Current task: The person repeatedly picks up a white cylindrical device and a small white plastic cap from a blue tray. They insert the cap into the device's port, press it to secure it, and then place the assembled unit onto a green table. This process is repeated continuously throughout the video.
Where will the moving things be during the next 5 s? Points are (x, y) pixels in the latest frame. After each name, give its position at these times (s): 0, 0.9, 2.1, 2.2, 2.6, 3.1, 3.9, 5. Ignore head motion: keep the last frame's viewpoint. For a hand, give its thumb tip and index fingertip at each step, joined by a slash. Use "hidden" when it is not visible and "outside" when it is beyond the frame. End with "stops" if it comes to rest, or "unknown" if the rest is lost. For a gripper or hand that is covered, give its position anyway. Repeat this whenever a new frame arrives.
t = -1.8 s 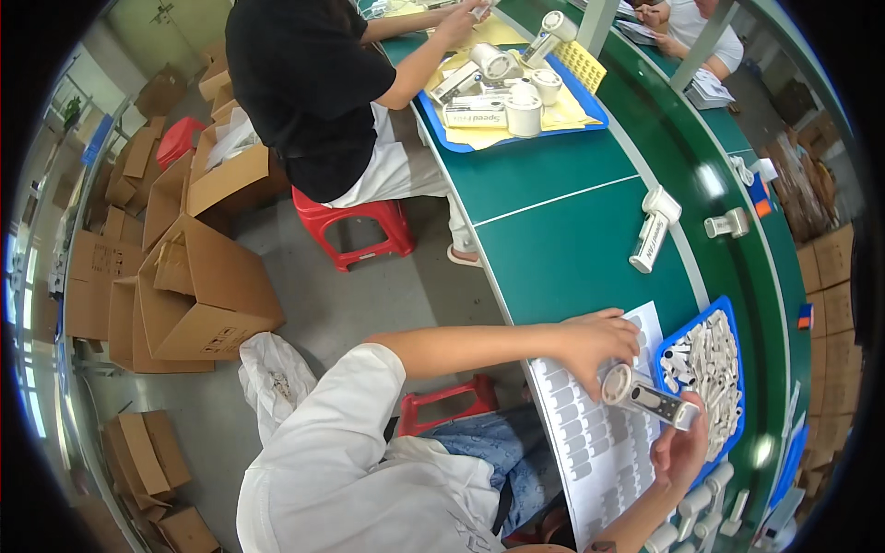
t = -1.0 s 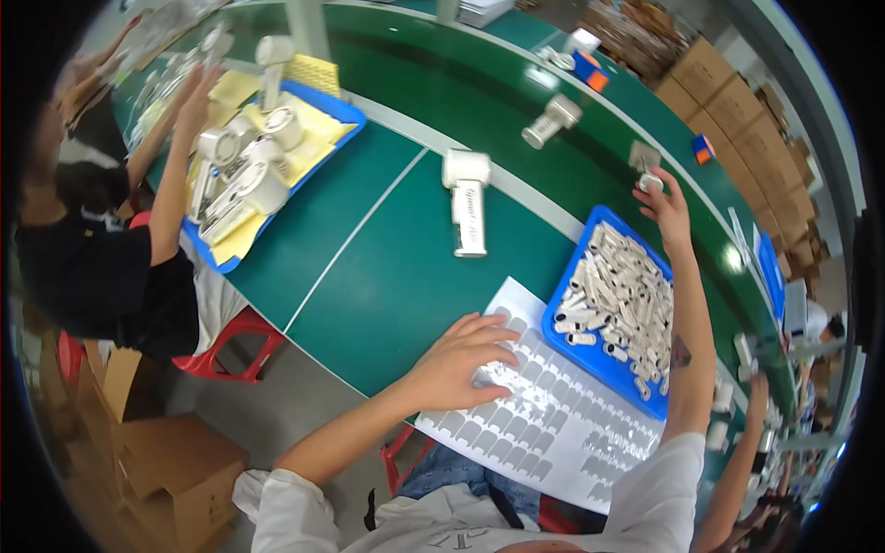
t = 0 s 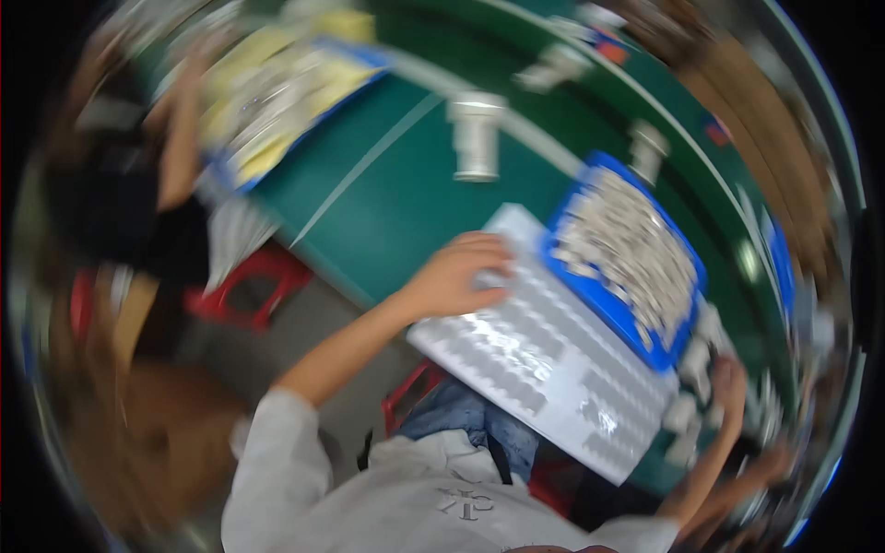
white handheld fan: hidden (649, 343) (569, 329) (568, 327) (569, 326) (580, 342) (567, 337) (564, 365)
small white plastic cover: hidden hidden (601, 261) (607, 280) (590, 369) outside (576, 340) hidden
left hand: (499, 296)/(504, 278) (457, 285)/(457, 244) (542, 348)/(568, 293) (550, 346)/(571, 291) (551, 334)/(566, 309) (557, 346)/(570, 322) (552, 345)/(569, 323) (539, 370)/(562, 345)
right hand: (713, 371)/(716, 358) (648, 370)/(662, 334) (600, 268)/(598, 251) (609, 293)/(607, 274) (599, 383)/(586, 351) outside (584, 352)/(583, 334) (563, 378)/(576, 343)

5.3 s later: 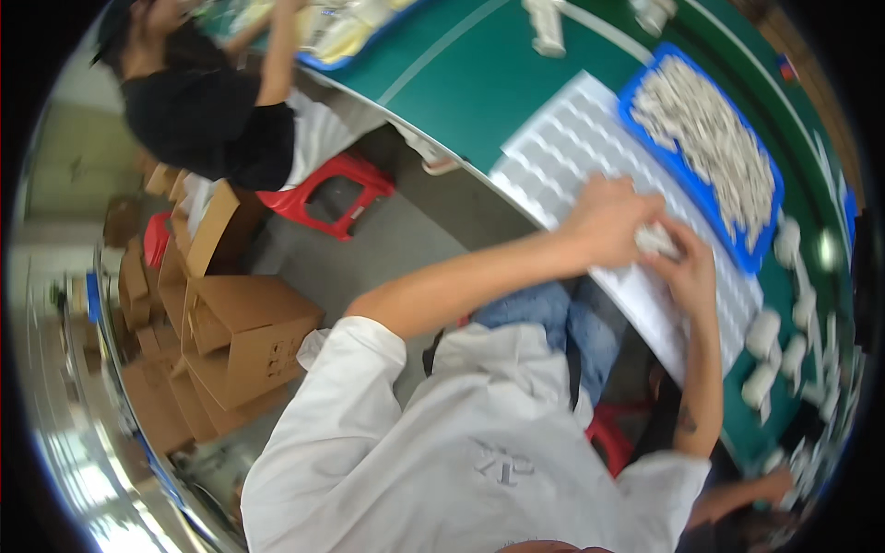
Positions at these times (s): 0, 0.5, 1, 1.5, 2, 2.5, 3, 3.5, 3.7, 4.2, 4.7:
white handheld fan: (655, 241) (646, 230) (646, 218) (642, 230) (645, 218) (655, 237) (554, 67) (484, 84) (488, 90) (471, 93) (495, 90)
small white plastic cover: hidden (646, 243) (652, 235) (642, 241) (640, 225) (589, 170) (530, 120) (473, 81) (475, 83) (480, 86) (484, 89)
left hand: (637, 241)/(646, 220) (630, 241)/(638, 208) (628, 235)/(631, 192) (624, 239)/(627, 201) (633, 243)/(629, 203) (643, 256)/(639, 230) (548, 72)/(550, 66) (499, 67)/(487, 67) (507, 75)/(492, 71) (484, 76)/(475, 69) (512, 79)/(494, 71)
right hand: (643, 257)/(650, 218) (635, 251)/(651, 210) (641, 240)/(649, 197) (638, 248)/(648, 211) (655, 239)/(655, 207) (658, 253)/(661, 222) (736, 225)/(699, 194) (669, 147)/(639, 128) (736, 186)/(716, 122) (196, 447)/(120, 400) unknown

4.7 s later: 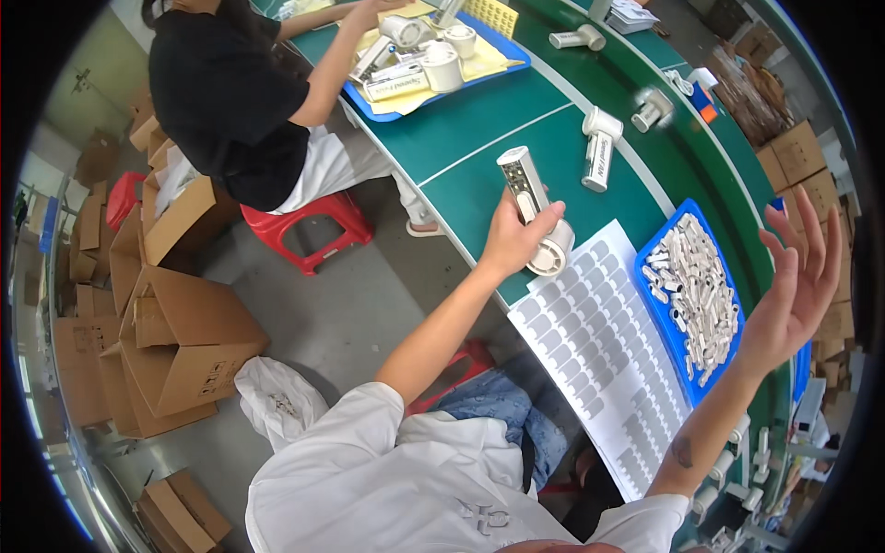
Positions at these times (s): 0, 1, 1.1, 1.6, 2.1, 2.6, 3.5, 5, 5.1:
white handheld fan: (535, 210) (512, 209) (514, 209) (521, 213) (509, 203) (513, 207) (613, 217) (624, 307) (632, 316)
small white plastic cover: (526, 205) (500, 213) (501, 213) (513, 222) (508, 217) (503, 212) hidden hidden hidden
left hand: (556, 207)/(539, 189) (485, 170)/(524, 181) (484, 170)/(523, 180) (499, 179)/(532, 190) (483, 166)/(517, 176) (491, 173)/(522, 182) (605, 203)/(637, 197) (629, 345)/(638, 320) (633, 348)/(638, 329)
right hand: (790, 246)/(814, 199) (612, 371)/(622, 353) (613, 371)/(623, 353) (618, 368)/(624, 352) (612, 363)/(619, 350) (612, 360)/(621, 349) (621, 369)/(629, 354) (623, 367)/(632, 361) (627, 373)/(634, 368)

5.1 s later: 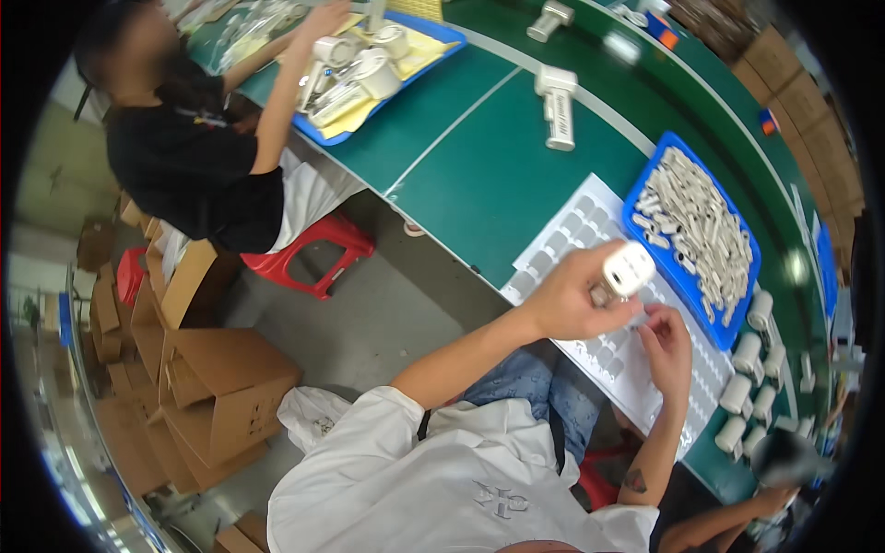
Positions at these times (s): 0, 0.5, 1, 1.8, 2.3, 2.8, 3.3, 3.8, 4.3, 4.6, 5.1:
white handheld fan: (622, 274) (672, 307) (659, 337) (663, 338) (664, 338) (663, 339) (662, 337) (662, 332) (676, 320) (733, 262) (750, 162)
gray sticker: hidden (727, 363) (683, 348) (680, 348) (680, 348) (678, 347) (677, 344) (673, 339) (719, 371) (736, 349) (746, 174)
left hand: (631, 307)/(633, 287) (674, 331)/(684, 299) (664, 355)/(676, 332) (669, 359)/(679, 331) (671, 359)/(682, 331) (671, 360)/(680, 332) (671, 357)/(682, 329) (653, 352)/(687, 313) (608, 326)/(642, 257) (611, 311)/(626, 272) (611, 308)/(622, 283)
right hand: (642, 329)/(649, 322) (733, 365)/(751, 335) (685, 355)/(715, 325) (682, 354)/(716, 323) (682, 353)/(716, 324) (678, 353)/(712, 327) (678, 350)/(710, 325) (683, 335)/(679, 302) (731, 372)/(717, 334) (727, 355)/(739, 325) (745, 177)/(746, 160)

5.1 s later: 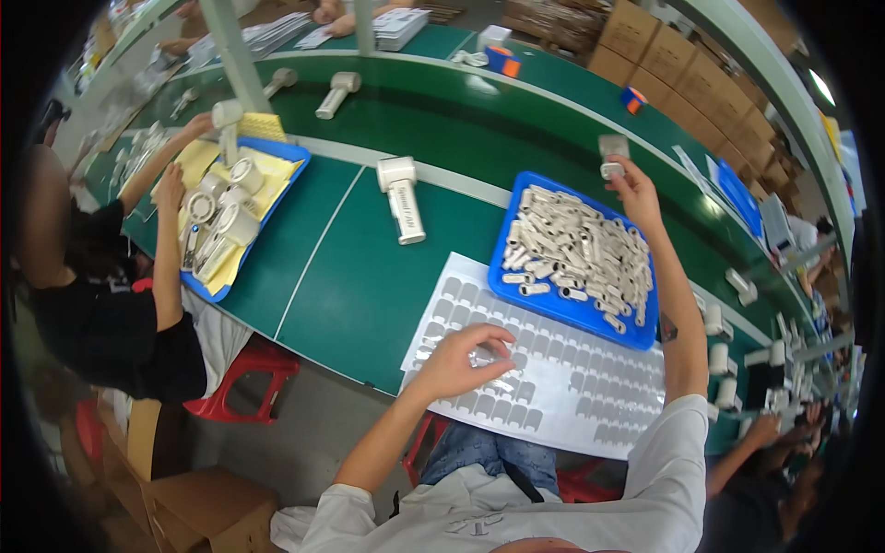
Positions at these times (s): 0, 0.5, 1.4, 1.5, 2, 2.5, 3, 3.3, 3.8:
white handheld fan: (613, 156) (584, 163) (584, 163) (584, 163) (584, 163) (584, 163) (584, 163) hidden hidden
white handheld fan: (698, 313) (698, 313) (669, 278) (614, 305) (519, 347) (522, 345) (536, 337) (534, 330) (541, 323)
small white plastic cover: hidden hidden hidden hidden (592, 284) (627, 317) (590, 349) (553, 353) (549, 354)
left hand: (506, 366)/(509, 340) (484, 358)/(488, 334) (501, 343)/(496, 322) (523, 360)/(523, 323) (529, 395)/(534, 356) (525, 395)/(538, 337) (529, 375)/(537, 345) (531, 371)/(539, 343) (536, 368)/(543, 346)
right hand: (611, 174)/(608, 157) (641, 203)/(637, 197) (687, 334)/(685, 311) (652, 359)/(644, 341) (584, 296)/(582, 279) (631, 326)/(616, 306) (593, 365)/(585, 345) (563, 364)/(559, 347) (560, 361)/(558, 350)

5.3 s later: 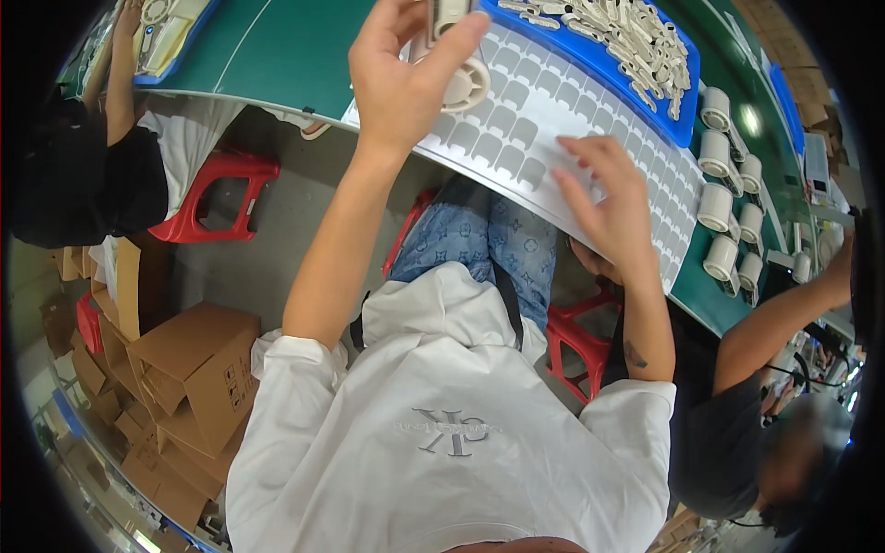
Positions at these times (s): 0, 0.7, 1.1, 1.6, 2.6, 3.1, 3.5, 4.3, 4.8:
white handheld fan: (451, 48) (463, 47) (562, 102) (569, 138) (575, 140) (577, 138) (578, 138) (570, 94) outside
small white plastic cover: (451, 17) hidden hidden hidden hidden hidden hidden (565, 92) hidden
gray sticker: hidden (539, 186) (637, 193) (600, 138) hidden hidden (598, 129) (640, 106) outside
left hand: (474, 32)/outside (522, 64)/(487, 17) (584, 125)/(591, 90) (592, 164)/(592, 122) (594, 166)/(594, 122) (595, 161)/(595, 121) (591, 156)/(594, 120) (510, 106)/(519, 41) (483, 103)/(492, 73)
right hand: (567, 172)/(567, 145) (544, 196)/(548, 180) (638, 195)/(657, 182) (611, 138)/(653, 77) unknown

